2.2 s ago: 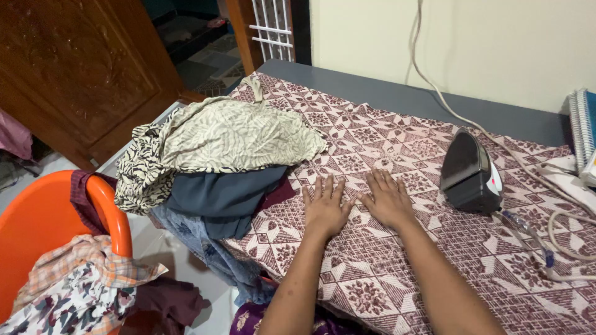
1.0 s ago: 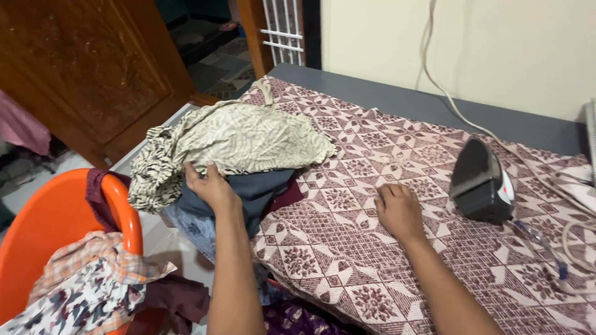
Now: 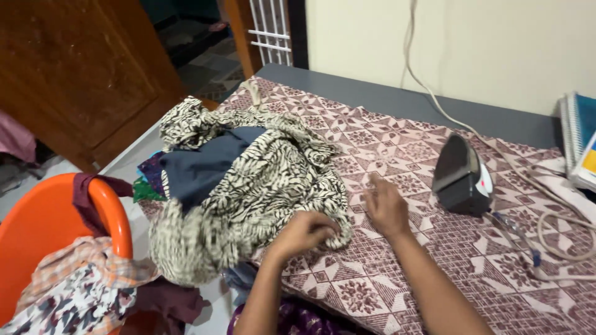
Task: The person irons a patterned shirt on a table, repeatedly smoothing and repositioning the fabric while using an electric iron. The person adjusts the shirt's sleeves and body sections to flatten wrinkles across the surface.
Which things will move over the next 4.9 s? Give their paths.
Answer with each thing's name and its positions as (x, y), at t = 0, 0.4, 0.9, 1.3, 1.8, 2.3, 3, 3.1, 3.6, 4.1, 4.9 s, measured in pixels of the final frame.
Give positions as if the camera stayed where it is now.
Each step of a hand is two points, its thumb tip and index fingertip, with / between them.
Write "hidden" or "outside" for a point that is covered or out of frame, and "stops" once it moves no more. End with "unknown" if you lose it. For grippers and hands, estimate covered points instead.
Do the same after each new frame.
black and cream leaf-patterned shirt: (261, 191) (287, 192) (288, 193) (308, 175) (330, 156) (329, 158) (324, 160) stops
black and white electric iron: (462, 177) (462, 177) (462, 177) (462, 177) (462, 177) (462, 177) (459, 180) (467, 173) (493, 197) (486, 197) (479, 201)
left hand: (329, 233)/(338, 227) (254, 249)/(197, 245) (224, 216)/(233, 218) (326, 235)/(304, 174) (326, 187)/(322, 137) (334, 200)/(340, 185) (327, 208)/(333, 186) stops
right hand: (367, 190)/(372, 176) (358, 198)/(362, 201) (297, 256)/(290, 212) (392, 119)/(387, 110) (496, 191)/(505, 185) (483, 194)/(490, 202) (464, 182)/(463, 186) (468, 173)/(468, 170) (496, 173)/(490, 179) (467, 205)/(481, 176) (476, 207)/(482, 179)

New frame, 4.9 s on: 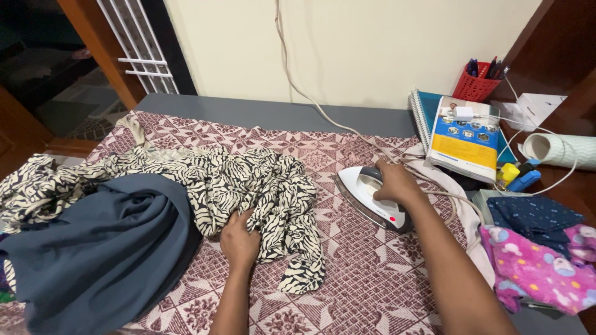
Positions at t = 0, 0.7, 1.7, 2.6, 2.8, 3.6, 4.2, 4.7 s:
black and cream leaf-patterned shirt: (235, 186) (235, 186) (235, 186) (258, 189) (260, 186) (318, 213) (346, 209) (199, 123)
black and white electric iron: (377, 197) (379, 197) (400, 231) stops
dark blue-grey garment: (107, 248) (107, 248) (107, 248) (93, 223) (33, 214) (59, 251) stops
left hand: (250, 234)/(251, 210) (249, 235)/(251, 210) (252, 229)/(236, 212) (24, 200)/outside outside (214, 209)/(212, 191) (217, 129)/(232, 131) (51, 183)/(13, 178)
right hand: (378, 197)/(377, 170) (376, 199)/(377, 172) (374, 204)/(370, 172) (298, 226)/(313, 195) (303, 221)/(326, 195) (301, 217)/(306, 193) (395, 137)/(400, 151) (312, 211)/(299, 185)

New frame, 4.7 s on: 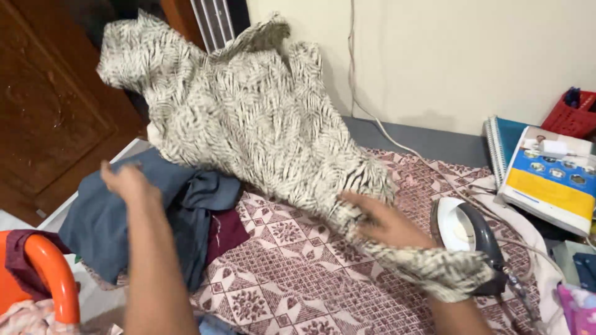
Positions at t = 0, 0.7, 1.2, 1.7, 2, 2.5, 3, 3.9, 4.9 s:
black and cream leaf-patterned shirt: (261, 126) (278, 176) (265, 174) (264, 164) (270, 170) (287, 191) stops
black and white electric iron: (468, 240) (468, 240) (468, 240) (468, 240) (468, 240) (468, 240) (472, 265) (358, 208) (370, 249)
left hand: (136, 163)/(110, 155) (302, 275)/(312, 264) (284, 246)/(279, 224) (269, 223)/(275, 212) (280, 220)/(292, 211) (354, 285)/(359, 280) (321, 234)/(318, 223) (306, 249)/(310, 240) (327, 283)/(332, 275)
right hand: (357, 225)/(347, 197) (379, 232)/(382, 230) (338, 207)/(352, 188) (331, 184)/(344, 176) (355, 162)/(352, 146) (423, 178)/(427, 164) (444, 220)/(455, 208) (381, 174)/(381, 164) (381, 218)/(376, 203)

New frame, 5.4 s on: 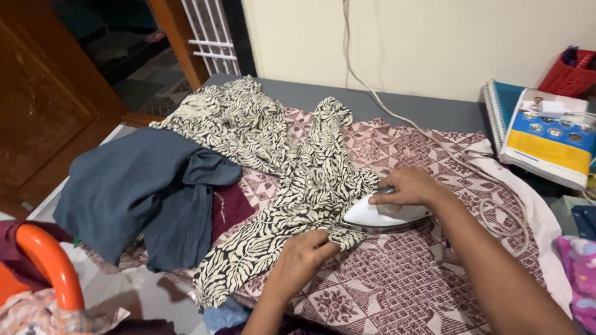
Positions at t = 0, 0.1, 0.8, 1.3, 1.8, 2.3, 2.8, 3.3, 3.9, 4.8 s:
black and white electric iron: (389, 211) (387, 212) (432, 204) (487, 192) (495, 187) (577, 137) (426, 175) (370, 171) (342, 204) (348, 214)
left hand: (326, 252)/(331, 250) (327, 257)/(332, 255) (317, 223)/(329, 212) (371, 185)/(376, 170) (404, 169)/(401, 158) (437, 156)/(447, 139) (323, 213)/(330, 212) (327, 235)/(331, 234) (324, 230)/(323, 229) (304, 216)/(312, 215)
right hand: (371, 203)/(383, 196) (367, 204)/(380, 198) (413, 185)/(433, 182) (458, 179)/(477, 177) (471, 189)/(489, 187) (554, 168)/(588, 173) (404, 180)/(399, 164) (380, 149)/(380, 139) (357, 182)/(357, 165) (359, 186)/(375, 172)

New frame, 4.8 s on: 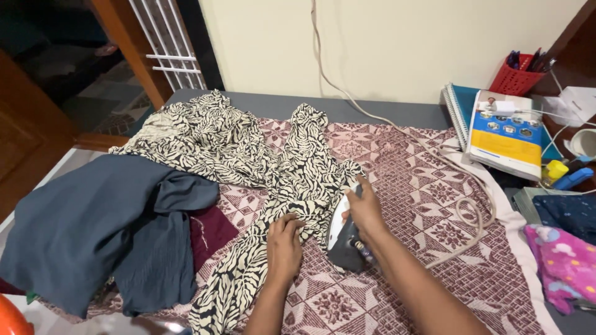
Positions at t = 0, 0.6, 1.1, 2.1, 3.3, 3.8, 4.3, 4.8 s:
black and cream leaf-patterned shirt: (275, 177) (275, 177) (270, 170) (272, 167) (278, 161) (274, 171) (273, 165) (275, 162)
black and white electric iron: (349, 231) (356, 229) (364, 218) (361, 227) (357, 196) (360, 195) (358, 190) (357, 174)
left hand: (295, 230)/(303, 227) (338, 157)/(337, 152) (347, 162)/(343, 160) (346, 164)/(352, 161) (312, 157)/(316, 150) (333, 148)/(330, 144) (350, 131)/(351, 123) (330, 179)/(320, 164)
right hand: (347, 193)/(359, 177) (348, 196)/(363, 179) (355, 192)/(368, 174) (354, 201)/(364, 183) (353, 166)/(365, 159) (357, 165)/(369, 158) (356, 160)/(368, 154) (356, 144)/(367, 136)

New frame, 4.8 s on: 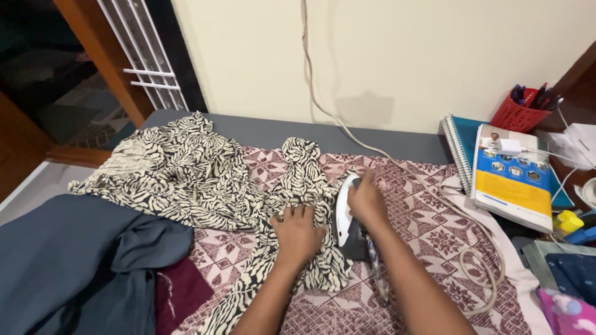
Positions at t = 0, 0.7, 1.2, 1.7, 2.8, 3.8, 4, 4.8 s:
black and cream leaf-patterned shirt: (263, 205) (263, 205) (263, 205) (263, 205) (252, 206) (301, 179) (280, 185) (263, 237)
black and white electric iron: (353, 219) (363, 210) (362, 182) (386, 250) (458, 239) stops
left hand: (323, 227)/(312, 207) (324, 243)/(314, 210) (316, 235)/(310, 213) (294, 223)/(295, 212) (154, 276)/(175, 262) (352, 130)/(338, 90) (356, 257)/(326, 214) (216, 281)/(203, 250)
right hand: (352, 187)/(364, 178) (361, 179)/(371, 170) (362, 153)/(377, 141) (383, 215)/(391, 205) (377, 217)/(362, 200) (428, 185)/(417, 179) (426, 196)/(418, 191) (401, 276)/(409, 269)

